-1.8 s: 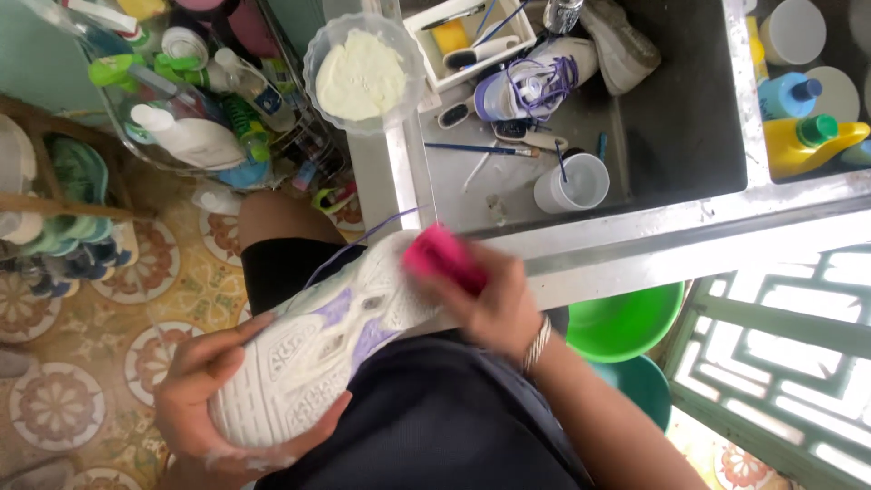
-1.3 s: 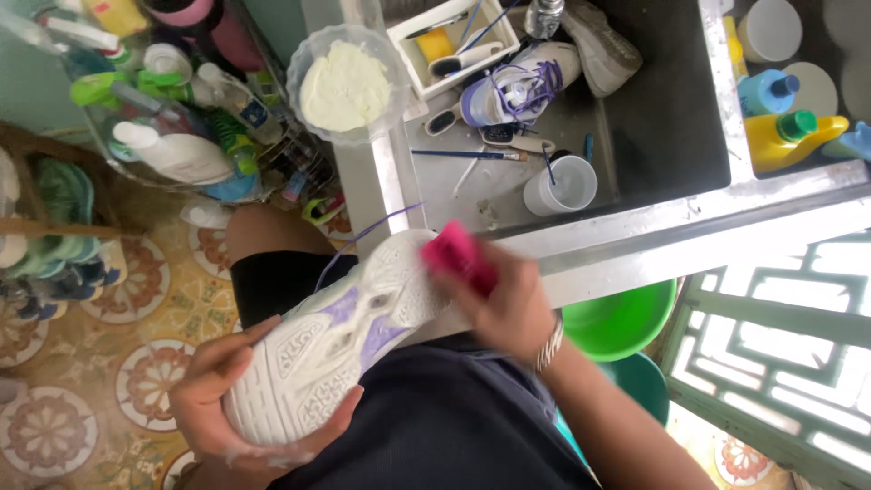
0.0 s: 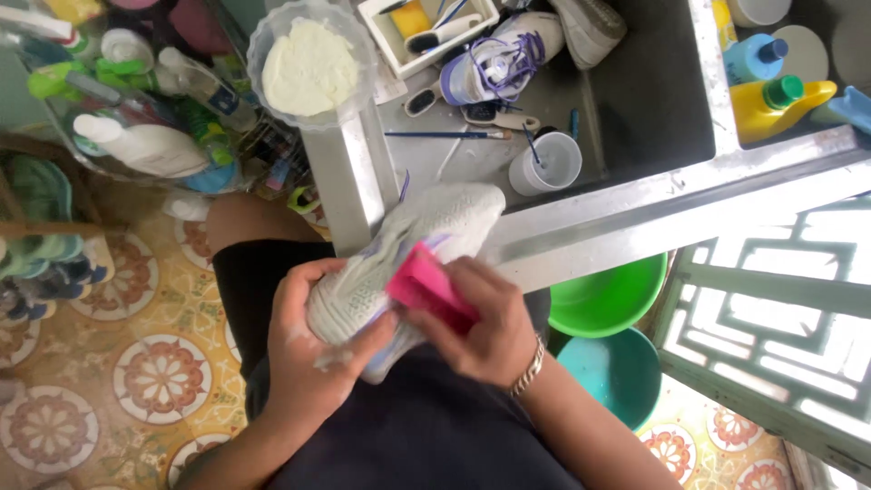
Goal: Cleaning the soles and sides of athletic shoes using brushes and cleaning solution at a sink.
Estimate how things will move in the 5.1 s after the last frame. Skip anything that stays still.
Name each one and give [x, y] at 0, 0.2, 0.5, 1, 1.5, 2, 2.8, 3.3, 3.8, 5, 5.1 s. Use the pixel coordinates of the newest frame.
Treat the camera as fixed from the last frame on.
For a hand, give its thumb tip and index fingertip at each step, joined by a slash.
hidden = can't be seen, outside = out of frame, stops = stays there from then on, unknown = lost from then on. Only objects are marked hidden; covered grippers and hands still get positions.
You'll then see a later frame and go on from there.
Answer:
white sneaker with purple laces: [397, 269] [403, 274] [408, 276] [408, 266] [411, 270] [412, 271] [411, 247] [413, 221] [419, 253] stops
pink scrub brush: [430, 289] [490, 239] [488, 245] [451, 285] [529, 197] [479, 232] [558, 169] [595, 143] [554, 211] [534, 252] [527, 263]
left hand: [393, 324]/[347, 274] [396, 320]/[351, 277] [400, 321]/[353, 275] [401, 327]/[358, 274] [393, 319]/[358, 272] [389, 316]/[368, 261] [375, 330]/[379, 266] [404, 343]/[400, 278] [371, 316]/[379, 285] [382, 312]/[397, 268] [385, 313]/[397, 270]
right hand: [433, 291]/[453, 274] [460, 265]/[476, 257] [458, 279]/[470, 255] [437, 315]/[439, 273] [489, 223]/[506, 204] [479, 239]/[491, 218] [555, 175]/[566, 169] [561, 161]/[587, 140] [528, 230]/[550, 194] [523, 264]/[538, 250] [521, 267]/[539, 248]

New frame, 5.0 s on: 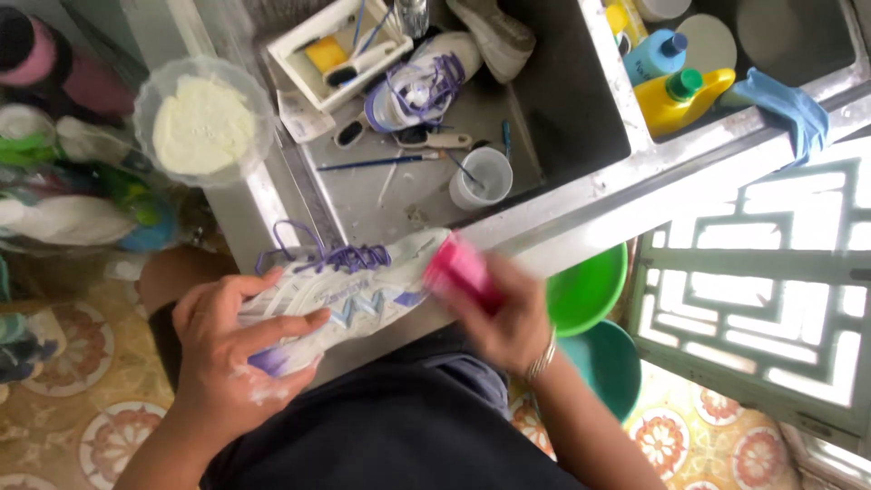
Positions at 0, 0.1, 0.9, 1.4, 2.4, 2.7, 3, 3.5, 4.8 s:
white sneaker with purple laces: [347, 297] [347, 296] [448, 281] [443, 286] [407, 268] [444, 284] [448, 301] [434, 312] [395, 319]
pink scrub brush: [463, 275] [457, 287] [612, 272] [562, 293] [498, 313] [548, 257] [600, 223] [530, 331] [449, 372]
left hand: [314, 361]/[318, 316] [316, 362]/[319, 319] [499, 329]/[508, 259] [509, 324]/[502, 270] [499, 324]/[477, 308] [498, 326]/[481, 306] [472, 355]/[446, 297] [440, 386]/[426, 306] [381, 415]/[356, 343]
right hand: [452, 289]/[467, 272] [450, 293]/[467, 270] [595, 294]/[594, 240] [544, 287]/[576, 234] [484, 332]/[513, 247] [512, 269]/[538, 222] [580, 234]/[597, 206] [502, 365]/[534, 299] [429, 398]/[449, 355]

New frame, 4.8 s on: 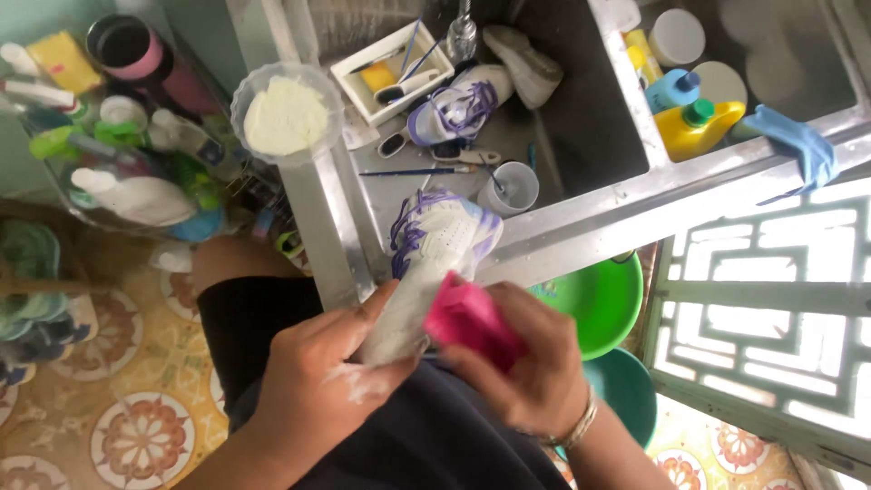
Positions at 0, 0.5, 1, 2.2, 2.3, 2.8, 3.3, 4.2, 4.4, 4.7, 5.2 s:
white sneaker with purple laces: [429, 272] [407, 286] [407, 288] [401, 293] [402, 289] [396, 294] [383, 285] [366, 263] [442, 246] [416, 253] [415, 257]
pink scrub brush: [472, 321] [512, 250] [477, 281] [477, 265] [472, 274] [506, 232] [470, 271] [522, 240] [573, 265] [542, 282] [526, 302]
left hand: [410, 357]/[396, 287] [366, 377]/[364, 307] [357, 389]/[361, 316] [351, 390]/[354, 318] [347, 389]/[351, 318] [335, 389]/[343, 322] [315, 373]/[318, 313] [452, 283]/[464, 186] [483, 288]/[526, 190] [501, 272]/[528, 185] [488, 300]/[520, 199]
right hand: [453, 343]/[473, 306] [487, 275]/[501, 251] [480, 290]/[485, 258] [478, 279]/[478, 245] [476, 284]/[474, 251] [487, 262]/[494, 229] [470, 281]/[470, 245] [504, 256]/[514, 232] [545, 279]/[563, 256] [524, 297]/[547, 269] [521, 302]/[544, 282]

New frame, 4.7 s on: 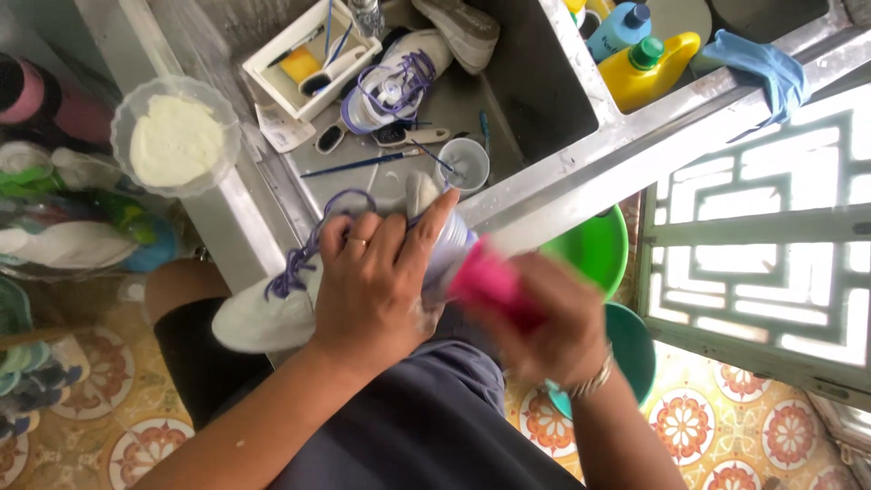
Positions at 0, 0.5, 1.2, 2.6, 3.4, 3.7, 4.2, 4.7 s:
white sneaker with purple laces: [340, 279] [339, 284] [412, 258] [324, 280] [296, 249] [283, 262] [275, 253] [285, 242]
pink scrub brush: [493, 286] [477, 309] [521, 279] [409, 296] [329, 166] stops
left hand: [448, 279]/[452, 186] [436, 312]/[445, 204] [432, 322]/[417, 243] [339, 344]/[267, 279] [268, 356]/[294, 349] [292, 415]/[259, 354] [257, 276]/[285, 302] [183, 256]/[251, 245]
right hand: [471, 308]/[491, 276] [468, 315]/[490, 290] [501, 304]/[519, 274] [376, 332]/[395, 306] [284, 321]/[286, 280] [283, 287]/[280, 263] [253, 308]/[266, 298] [392, 172]/[406, 170]

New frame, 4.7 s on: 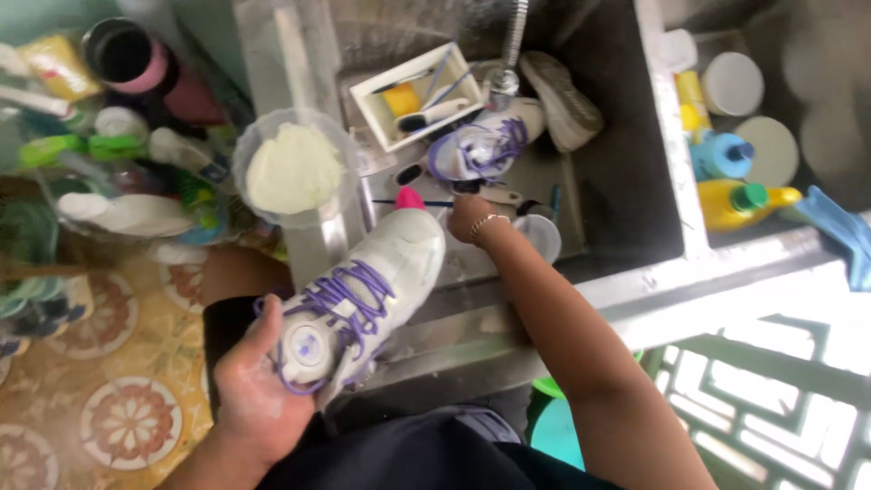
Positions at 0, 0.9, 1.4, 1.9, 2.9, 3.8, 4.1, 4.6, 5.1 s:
white sneaker with purple laces: [361, 299] [348, 303] [360, 308] [361, 310] [375, 338] [394, 349] stops
white-handled brush with black bristles: [490, 193] [469, 196] [536, 244] [525, 253] [578, 239] [454, 338] [452, 343] [514, 298] [468, 343]
left hand: [267, 301]/[325, 293] [272, 302]/[340, 297] [286, 298]/[351, 290] [283, 290]/[341, 279] [311, 312]/[371, 301] [347, 320]/[402, 313] [348, 321]/[405, 315] [350, 328]/[403, 319] [343, 326]/[400, 320]
right hand: [447, 215]/[459, 214] [465, 220]/[472, 207] [541, 248]/[546, 246] [526, 252]/[535, 249] [580, 261]/[585, 232] [473, 341]/[482, 328] [478, 345]/[482, 336] [498, 316]/[508, 306] [467, 351]/[477, 337]

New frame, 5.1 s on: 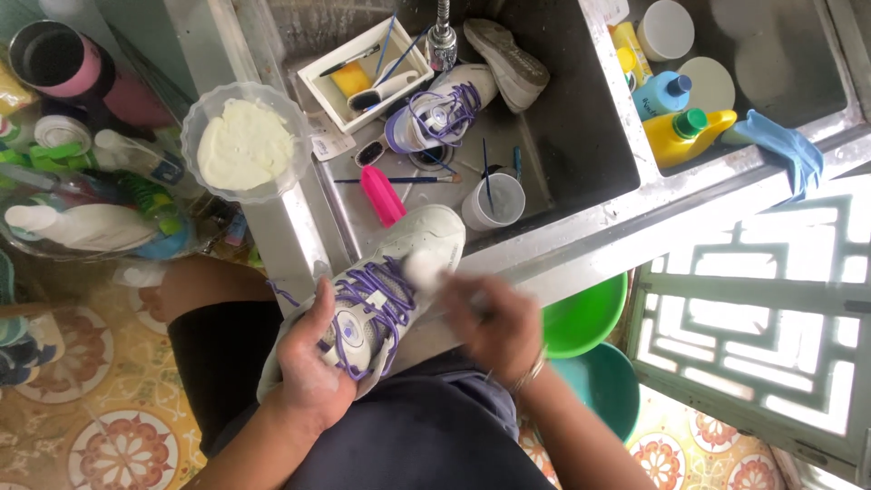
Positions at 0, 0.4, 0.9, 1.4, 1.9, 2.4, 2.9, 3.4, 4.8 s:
white-handled brush with black bristles: [444, 282] [463, 259] [424, 289] [410, 302] [473, 276] [440, 294] [503, 249] [471, 252] [473, 274]
left hand: [320, 278]/[377, 273] [337, 304]/[379, 281] [338, 329]/[379, 295] [342, 336]/[385, 300] [394, 366]/[412, 327] [410, 366]/[413, 336] [413, 370]/[414, 341] [413, 362]/[420, 310] [412, 369]/[415, 309]
right hand: [445, 294]/[453, 280] [455, 284]/[460, 270] [435, 304]/[436, 294] [425, 311]/[423, 295] [466, 296]/[472, 286] [455, 302]/[462, 283] [493, 266]/[497, 245] [474, 267]/[475, 246] [478, 289]/[474, 275]

